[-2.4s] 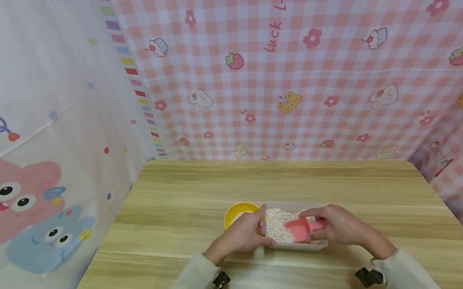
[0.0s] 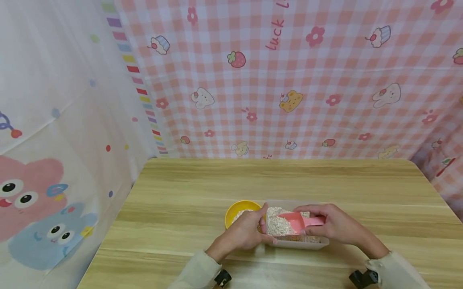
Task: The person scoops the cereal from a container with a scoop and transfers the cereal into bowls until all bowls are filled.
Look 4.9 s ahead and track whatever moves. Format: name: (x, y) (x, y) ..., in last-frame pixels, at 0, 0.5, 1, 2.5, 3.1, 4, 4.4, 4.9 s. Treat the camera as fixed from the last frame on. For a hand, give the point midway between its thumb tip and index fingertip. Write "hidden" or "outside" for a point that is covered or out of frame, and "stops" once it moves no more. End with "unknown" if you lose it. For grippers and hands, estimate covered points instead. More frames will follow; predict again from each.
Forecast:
pink plastic scoop: (295, 222) (294, 221) (294, 221) (294, 221) (295, 221) (296, 218) (297, 212) (287, 209)
left hand: (269, 217) (269, 217) (262, 214) (234, 206) (239, 212) stops
right hand: (294, 218) (293, 216) (293, 216) (293, 216) (293, 216) (294, 214) (296, 209) (286, 205)

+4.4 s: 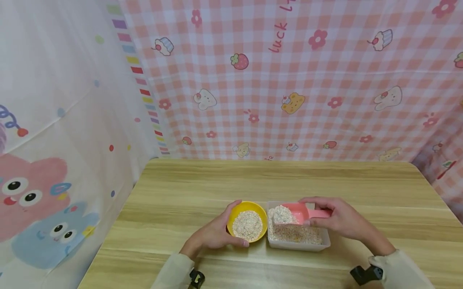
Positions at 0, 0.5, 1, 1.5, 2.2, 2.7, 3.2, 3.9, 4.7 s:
pink plastic scoop: (299, 214) (289, 210) (272, 212) (265, 212) (260, 215) (259, 214) (263, 211) (277, 205) (303, 217)
right hand: (298, 210) (288, 206) (270, 208) (262, 209) (255, 212) (255, 212) (254, 210) (275, 203) (302, 213)

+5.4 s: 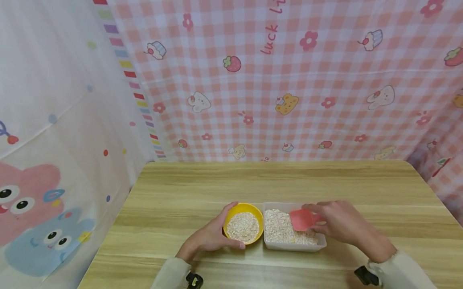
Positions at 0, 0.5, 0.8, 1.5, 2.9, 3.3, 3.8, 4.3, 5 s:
pink plastic scoop: (305, 219) (303, 220) (302, 219) (300, 219) (293, 228) (293, 229) (292, 228) (292, 226) (293, 223)
left hand: (240, 217) (241, 211) (253, 211) (267, 219) stops
right hand: (301, 216) (300, 216) (300, 216) (298, 214) (288, 223) (288, 223) (287, 225) (288, 223) (290, 218)

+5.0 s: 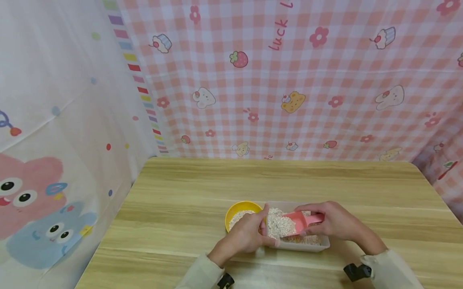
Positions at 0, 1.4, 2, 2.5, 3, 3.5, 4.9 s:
pink plastic scoop: (297, 222) (297, 217) (297, 217) (297, 216) (297, 216) (298, 216) (294, 203)
left hand: (270, 218) (260, 210) (239, 206) (238, 213) (241, 215) stops
right hand: (294, 218) (295, 213) (296, 213) (295, 213) (296, 212) (295, 211) (292, 200)

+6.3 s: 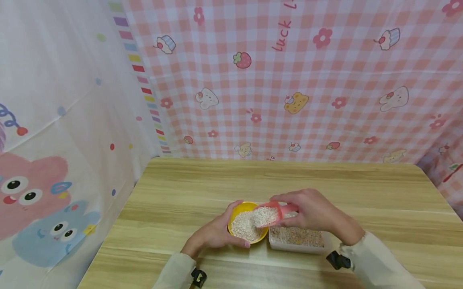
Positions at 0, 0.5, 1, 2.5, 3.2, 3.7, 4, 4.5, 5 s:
pink plastic scoop: (273, 214) (274, 214) (273, 213) (291, 210) (306, 225) stops
left hand: (244, 216) (245, 216) (244, 216) (245, 216) (245, 216) (245, 215) (245, 215) (260, 212) (273, 217)
right hand: (271, 209) (271, 210) (268, 210) (287, 209) (304, 221) stops

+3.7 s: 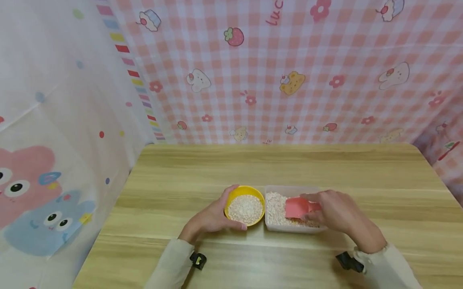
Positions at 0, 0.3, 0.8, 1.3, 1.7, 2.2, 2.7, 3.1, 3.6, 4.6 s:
pink plastic scoop: (300, 208) (300, 208) (300, 208) (300, 210) (301, 213) (295, 215) (288, 212) (287, 212) (291, 212) (293, 209)
left hand: (241, 201) (241, 201) (256, 198) (269, 202) stops
right hand: (297, 206) (298, 205) (297, 206) (297, 208) (298, 211) (289, 212) (282, 209) (282, 209) (287, 209) (289, 206)

